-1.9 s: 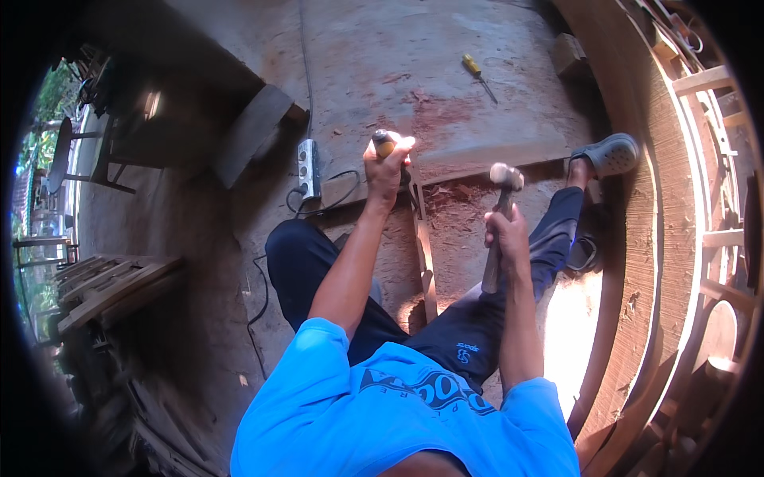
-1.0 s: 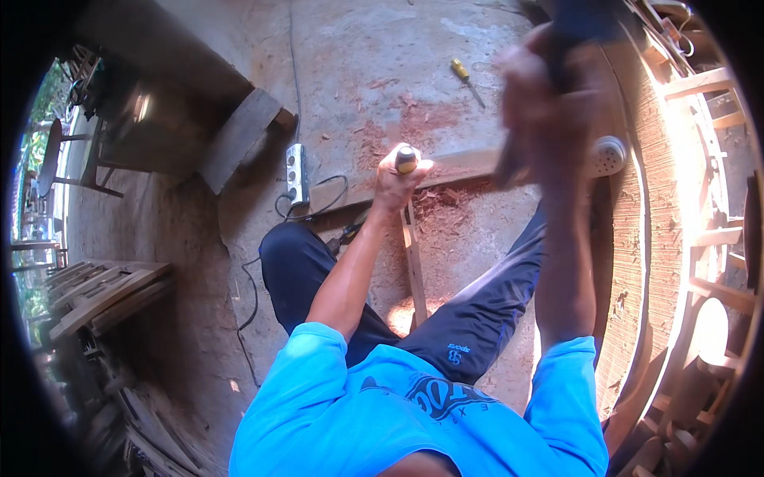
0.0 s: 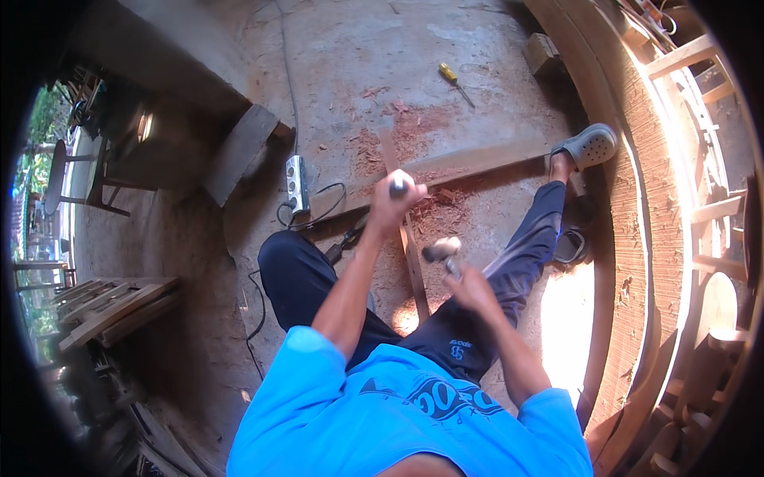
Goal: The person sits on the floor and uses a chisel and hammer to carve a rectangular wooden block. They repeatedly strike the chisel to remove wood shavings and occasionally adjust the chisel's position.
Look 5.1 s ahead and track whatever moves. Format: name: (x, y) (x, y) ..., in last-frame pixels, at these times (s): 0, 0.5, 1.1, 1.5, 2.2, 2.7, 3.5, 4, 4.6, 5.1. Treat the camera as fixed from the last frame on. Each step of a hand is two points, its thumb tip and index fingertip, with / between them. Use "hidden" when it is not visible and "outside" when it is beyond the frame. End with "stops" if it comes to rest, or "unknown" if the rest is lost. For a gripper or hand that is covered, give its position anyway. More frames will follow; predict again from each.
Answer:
metal hammer with wooden handle: (448, 259) (422, 288) (422, 287) (422, 287) (453, 252) (387, 219) (449, 230) (433, 309) stops
chisel with black and yellow handle: (399, 191) (394, 182) (387, 156) (381, 180) (376, 227) (384, 210) (395, 187) (415, 282) (409, 255) (376, 189)
left hand: (422, 192)/(414, 197) (415, 166)/(408, 176) (401, 129)/(396, 138) (389, 155)/(386, 160) (399, 214)/(396, 220) (401, 213)/(397, 202) (406, 149)/(401, 154) (436, 281)/(429, 278) (416, 261)/(420, 257) (394, 176)/(388, 183)
right hand: (445, 279)/(453, 276) (425, 308)/(437, 297) (425, 306)/(437, 296) (425, 306)/(437, 296) (453, 275)/(460, 271) (413, 231)/(409, 202) (449, 260)/(455, 252) (447, 325)/(450, 316) (447, 322)/(449, 313) (444, 322)/(450, 310)

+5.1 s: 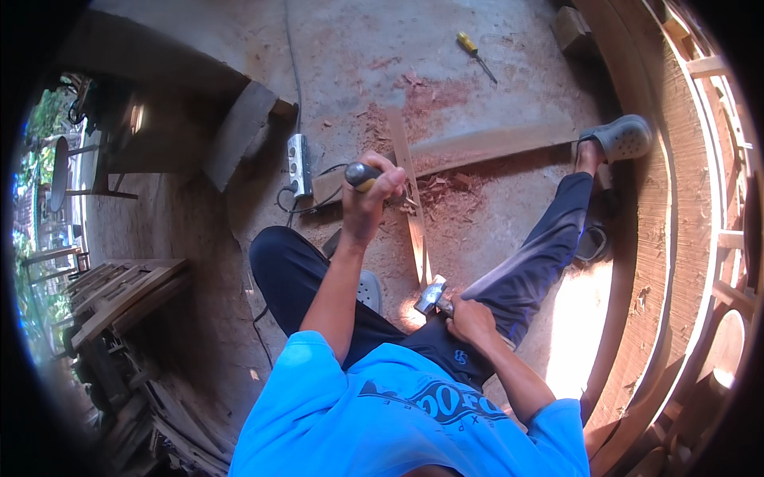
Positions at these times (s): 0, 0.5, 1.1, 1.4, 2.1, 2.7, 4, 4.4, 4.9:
metal hammer with wooden handle: (438, 299) (437, 301) (703, 265) (450, 223) (456, 296) (437, 302) (455, 276) (649, 251) (616, 174)
chisel with black and yellow handle: (376, 186) (387, 196) (429, 216) (426, 233) (421, 267) (364, 143) (397, 154) (428, 177) (430, 171)
left hand: (397, 172)/(391, 178) (410, 190)/(402, 192) (457, 222)/(442, 221) (446, 208)/(446, 199) (440, 271)/(431, 267) (388, 142)/(382, 143) (430, 156)/(415, 149) (455, 180)/(446, 168) (452, 177)/(432, 175)
right hand: (452, 320)/(459, 306) (454, 318)/(458, 307) (644, 248)/(651, 237) (465, 245)/(475, 224) (456, 317)/(466, 308) (453, 319)/(458, 310) (461, 300)/(468, 286) (570, 227)/(581, 213) (537, 156)/(542, 165)

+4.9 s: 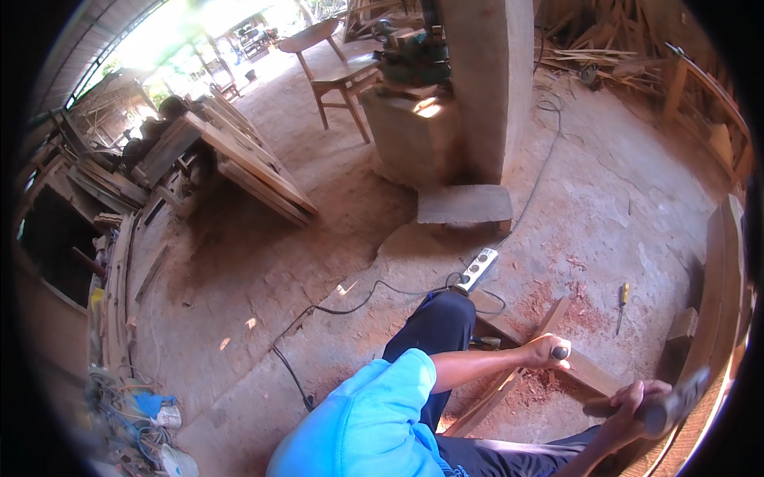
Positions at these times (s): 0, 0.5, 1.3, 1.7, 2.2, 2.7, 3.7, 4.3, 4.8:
metal hammer with wooden handle: (654, 408) (527, 425) (470, 427) (472, 429) (542, 418) (547, 352) (609, 381) (501, 436) (482, 426)
chisel with black and yellow handle: (557, 354) (535, 365) (548, 325) (554, 299) (554, 316) (550, 325) (541, 340) (533, 362) (557, 314)
left hand: (565, 367)/(556, 357) (553, 378)/(545, 369) (573, 313)/(564, 315) (576, 275)/(567, 279) (570, 317)/(563, 318) (551, 350)/(552, 339) (552, 354)/(547, 350) (559, 363)/(552, 360) (577, 310)/(568, 313)
right hand: (632, 382)/(629, 388) (510, 436)/(517, 435) (463, 443)/(473, 441) (465, 443)/(474, 439) (526, 432)/(535, 431) (549, 367)/(559, 357) (575, 363)/(587, 357) (489, 446)/(495, 445) (470, 439)/(477, 440)

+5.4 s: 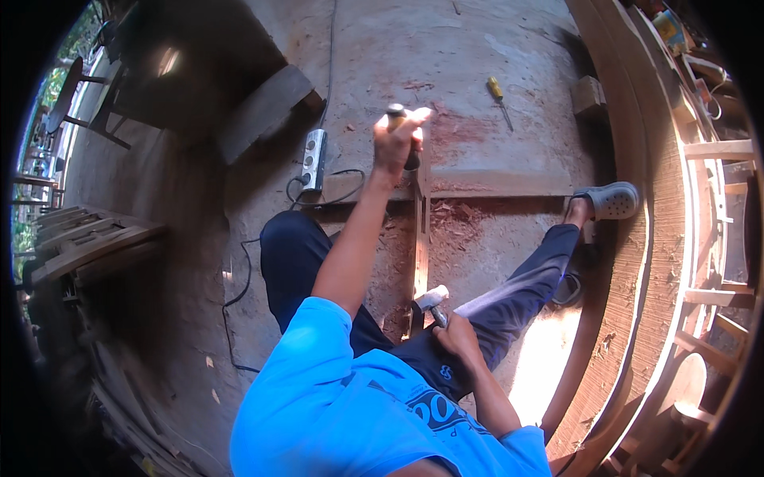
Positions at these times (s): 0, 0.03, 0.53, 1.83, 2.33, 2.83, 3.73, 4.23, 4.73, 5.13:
metal hammer with wooden handle: (436, 308) (437, 303) (603, 203) (477, 211) (460, 316) (455, 310) (455, 308) (456, 306) (569, 255) (619, 181)
chisel with black and yellow handle: (407, 143) (412, 142) (448, 147) (426, 196) (429, 164) (430, 173) (427, 187) (419, 169) (441, 167) (444, 174)
left hand: (420, 109)/(416, 117) (429, 115)/(425, 120) (476, 152)/(463, 146) (450, 182)/(444, 188) (458, 148)/(449, 158) (461, 154)/(451, 160) (444, 171)/(436, 180) (434, 142)/(429, 148) (466, 165)/(455, 169) (465, 179)/(456, 182)
right hand: (436, 328)/(446, 322) (436, 327)/(446, 321) (574, 227)/(585, 207) (472, 232)/(477, 224) (452, 332)/(453, 328) (446, 327)/(448, 328) (445, 322)/(447, 323) (447, 323)/(449, 322) (541, 276)/(551, 271) (548, 151)/(550, 136)

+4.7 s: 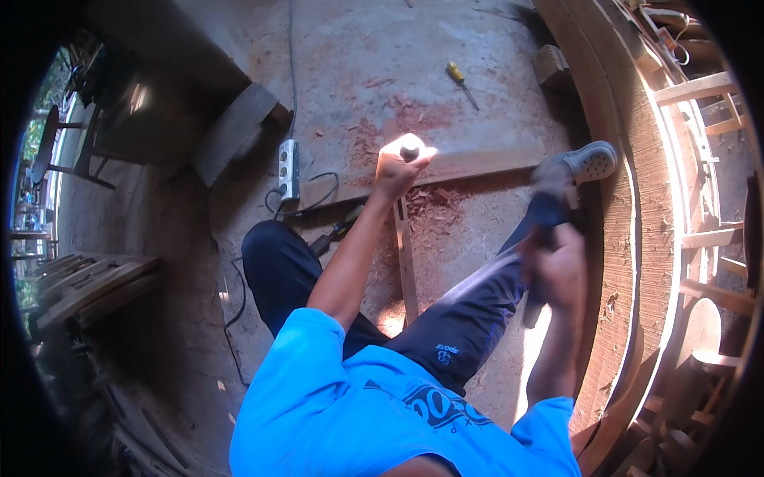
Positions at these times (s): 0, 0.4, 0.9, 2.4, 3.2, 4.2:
metal hammer with wooden handle: (546, 221) (575, 131) (462, 273) (723, 272) hidden (487, 283)
chisel with black and yellow handle: (407, 159) (411, 165) (400, 148) (390, 153) (410, 187) (373, 170)
left hand: (431, 152)/(420, 158) (433, 166)/(424, 170) (424, 140)/(415, 147) (420, 146)/(408, 153) (436, 185)/(422, 187) (401, 165)/(396, 167)
right hand: (520, 247)/(530, 240) (493, 117)/(496, 102) (454, 293)/(461, 290) (723, 250)/(720, 248) unknown

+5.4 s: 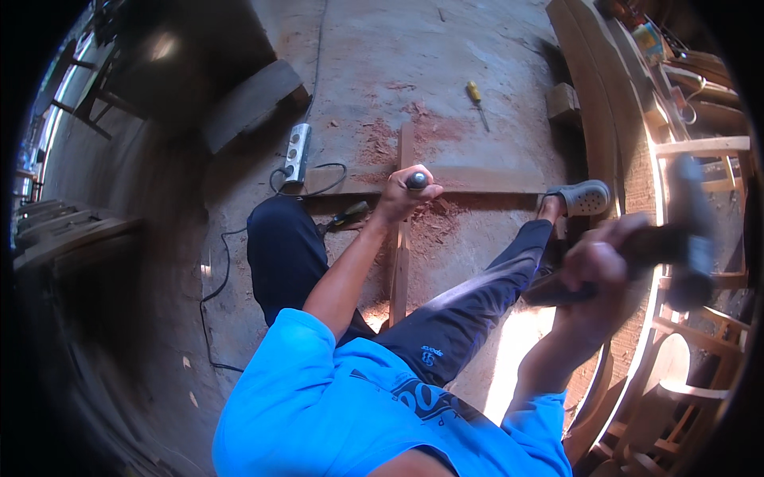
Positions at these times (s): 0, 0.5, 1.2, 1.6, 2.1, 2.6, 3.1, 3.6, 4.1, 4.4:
metal hammer with wooden handle: (651, 248) (634, 188) (538, 173) (469, 258) (415, 289) (408, 292) (409, 292) (404, 289) stops
chisel with black and yellow handle: (414, 184) (414, 185) (415, 191) (415, 195) (407, 155) (409, 167) (425, 152) (434, 172) (457, 236) (457, 236)
left hand: (441, 186)/(431, 186) (439, 190)/(431, 192) (439, 197)/(433, 194) (438, 184)/(424, 190) (425, 142)/(417, 148) (430, 135)/(419, 144) (417, 107)/(418, 115) (440, 136)/(434, 139) (377, 189)/(373, 188) (361, 207)/(350, 193)
right hand: (600, 243)/(609, 242) (669, 178)/(656, 188) (511, 155)/(511, 148) (458, 280)/(462, 279) (412, 309)/(418, 303) stops

